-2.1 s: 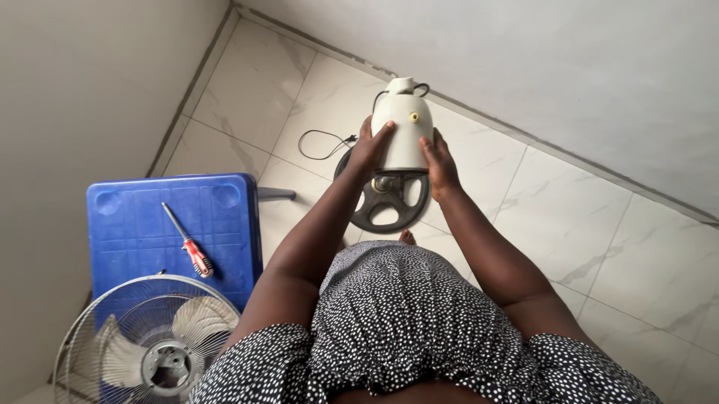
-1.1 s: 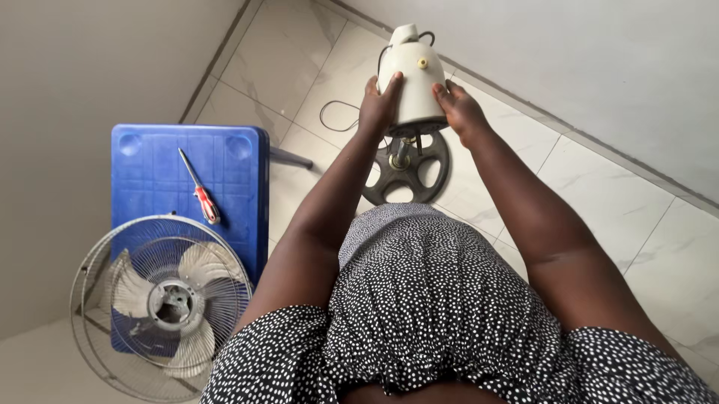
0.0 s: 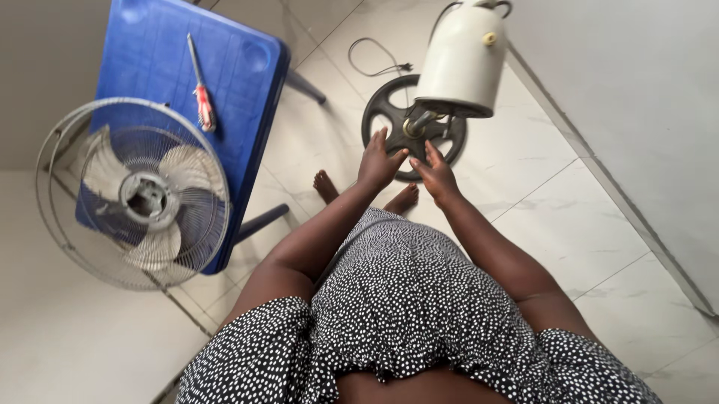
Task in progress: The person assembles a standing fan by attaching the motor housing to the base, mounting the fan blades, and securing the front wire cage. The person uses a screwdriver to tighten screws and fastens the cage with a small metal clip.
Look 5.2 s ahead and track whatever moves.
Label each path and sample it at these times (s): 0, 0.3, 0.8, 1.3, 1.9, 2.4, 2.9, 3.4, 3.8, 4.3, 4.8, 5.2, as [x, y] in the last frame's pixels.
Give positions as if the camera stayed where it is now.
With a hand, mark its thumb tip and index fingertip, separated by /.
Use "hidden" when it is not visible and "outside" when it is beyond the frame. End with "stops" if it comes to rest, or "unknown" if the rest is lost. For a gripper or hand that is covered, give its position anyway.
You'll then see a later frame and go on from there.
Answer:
black wire rear fan grille: [140, 195] [140, 195] [140, 195] [140, 195] [140, 195] [151, 217] [130, 206] [127, 172] [173, 150] [215, 153] [302, 149] [311, 161]
left hand: [407, 153]/[382, 127] [353, 175]/[330, 139] [229, 224]/[187, 203] [165, 267]/[127, 267] [150, 261]/[122, 258] [152, 260]/[125, 259] [65, 298]/[8, 333] [56, 291]/[64, 274] [76, 262]/[86, 244] [77, 227]/[94, 201] [186, 164]/[160, 152] [208, 156]/[151, 140]
right hand: [413, 160]/[428, 142] [356, 183]/[371, 147] [229, 225]/[221, 186] [158, 260]/[138, 232] [145, 255]/[112, 244] [152, 244]/[136, 244] [130, 250]/[106, 242] [125, 223]/[91, 211] [142, 140]/[93, 110] [267, 126]/[272, 117] [381, 161]/[377, 157] [404, 171]/[399, 168]

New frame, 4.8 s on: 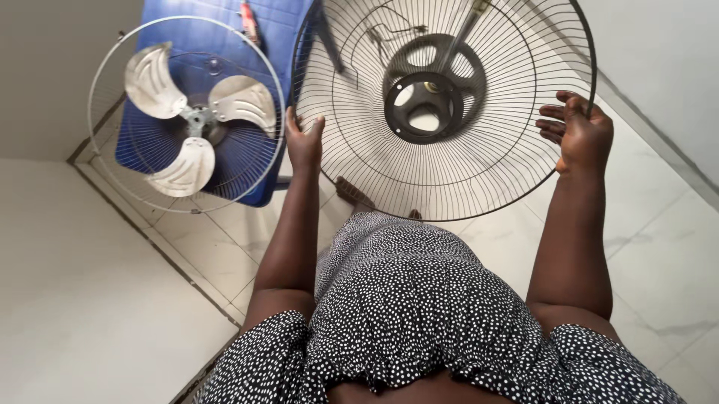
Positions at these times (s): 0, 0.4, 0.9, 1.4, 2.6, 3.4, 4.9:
black wire rear fan grille: [427, 105] [445, 115] [460, 106] [492, 96] [516, 88] [501, 68] [492, 63]
left hand: [322, 116]/[290, 106] [352, 105]/[300, 87] [351, 85]/[305, 65] [367, 62]/[375, 64] [402, 83]/[403, 81] [382, 43]/[384, 37] [381, 39]/[380, 31]
right hand: [575, 95]/[561, 95] [597, 106]/[581, 107] [616, 115]/[600, 113] [616, 147]/[605, 142] [680, 76]/[660, 82] [646, 83]/[629, 87] [621, 91]/[620, 86]

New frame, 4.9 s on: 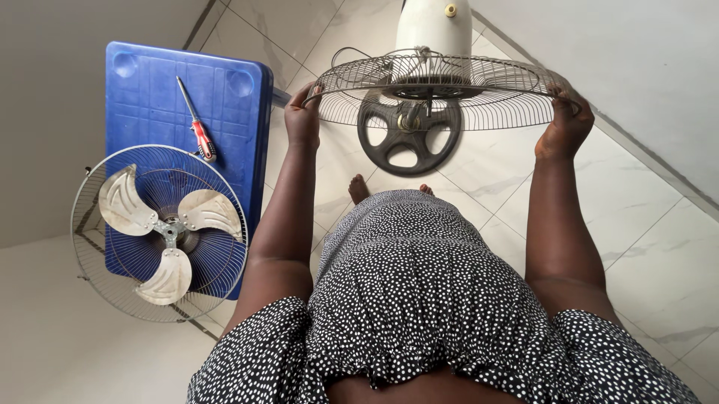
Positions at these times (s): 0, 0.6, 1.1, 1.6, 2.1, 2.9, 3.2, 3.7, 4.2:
black wire rear fan grille: [431, 89] [431, 89] [429, 97] [414, 95] stops
left hand: [318, 90]/[318, 82] [319, 90]/[319, 82] [320, 94]/[321, 88] [329, 101]/[285, 82] [389, 127]/[344, 109] [398, 175]/[383, 144] [345, 218]/[313, 194] [249, 280]/[201, 269] [226, 273]/[185, 266]
right hand: [562, 93]/[561, 87] [556, 93]/[559, 88] [549, 100]/[549, 91] [529, 98]/[574, 71] [480, 132]/[567, 93] [394, 187]/[381, 166] [342, 226]/[329, 202] [245, 274]/[232, 262] [205, 225]/[198, 219]

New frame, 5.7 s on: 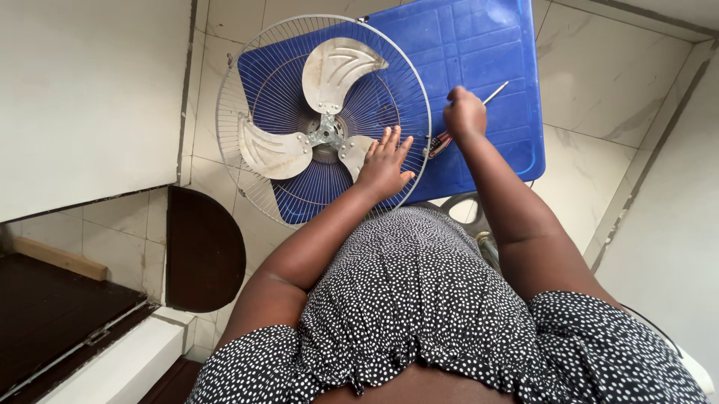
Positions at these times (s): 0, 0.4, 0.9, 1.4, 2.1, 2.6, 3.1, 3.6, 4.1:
small metal screw: hidden hidden hidden [448, 108] [427, 187] [422, 236] [422, 258] [425, 247] [426, 219]
left hand: [412, 174]/[410, 135] [413, 173]/[412, 138] [413, 174]/[411, 140] [420, 162]/[417, 140] [422, 183]/[426, 183] [416, 232]/[421, 237] [417, 252]/[419, 261] [419, 243]/[423, 252] [422, 214]/[425, 226]
right hand: [453, 104]/[452, 97] [465, 93]/[465, 92] [450, 120]/[453, 116] [446, 105]/[447, 107] [436, 187]/[432, 184] [456, 239]/[449, 235] [455, 267]/[450, 255] [459, 247]/[444, 252] [454, 226]/[441, 230]

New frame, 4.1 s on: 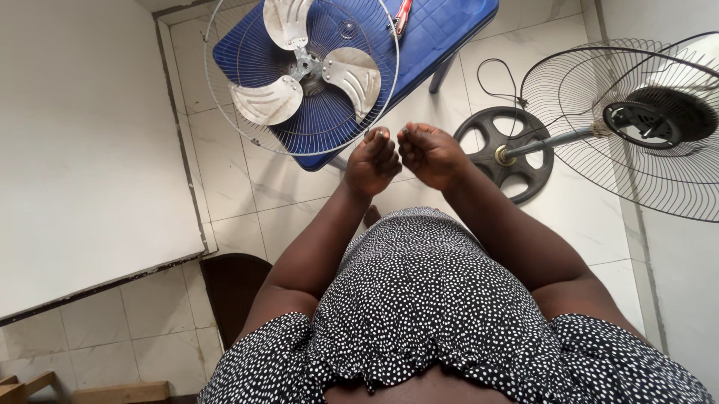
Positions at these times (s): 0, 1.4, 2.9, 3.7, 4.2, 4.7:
black wire rear fan grille: [643, 126] [643, 126] [643, 126] [643, 126] [643, 126] outside
small metal screw: [382, 134] [474, 98] [605, 162] outside [717, 191] [710, 189]
left hand: [376, 132]/[385, 139] [470, 98]/[482, 100] [592, 157]/[595, 161] [715, 208]/[702, 208] outside outside
right hand: [412, 124]/[404, 136] [534, 100]/[517, 113] [613, 173]/[617, 163] outside [709, 196]/[717, 198] [701, 188]/[709, 188]

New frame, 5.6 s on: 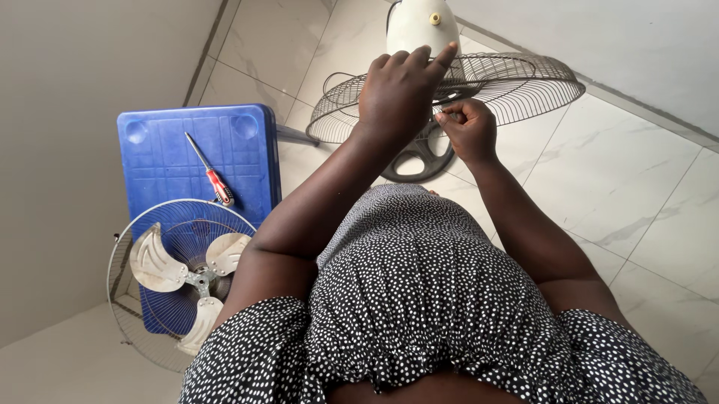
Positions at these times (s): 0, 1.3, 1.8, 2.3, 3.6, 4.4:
white fan motor housing: [424, 36] [424, 36] [424, 36] [426, 54] [433, 54] [433, 54]
small metal screw: [438, 113] [423, 107] [432, 110] [461, 105] [462, 93] [461, 92]
left hand: [421, 86]/[450, 40] [386, 82]/[400, 56] [390, 81]/[402, 56] [381, 67]/[400, 45] [385, 65]/[404, 44] [388, 62]/[403, 43]
right hand: [438, 116]/[446, 117] [424, 110]/[432, 111] [431, 115]/[440, 115] [460, 108]/[468, 109] [459, 99]/[467, 100] [459, 96]/[466, 99]

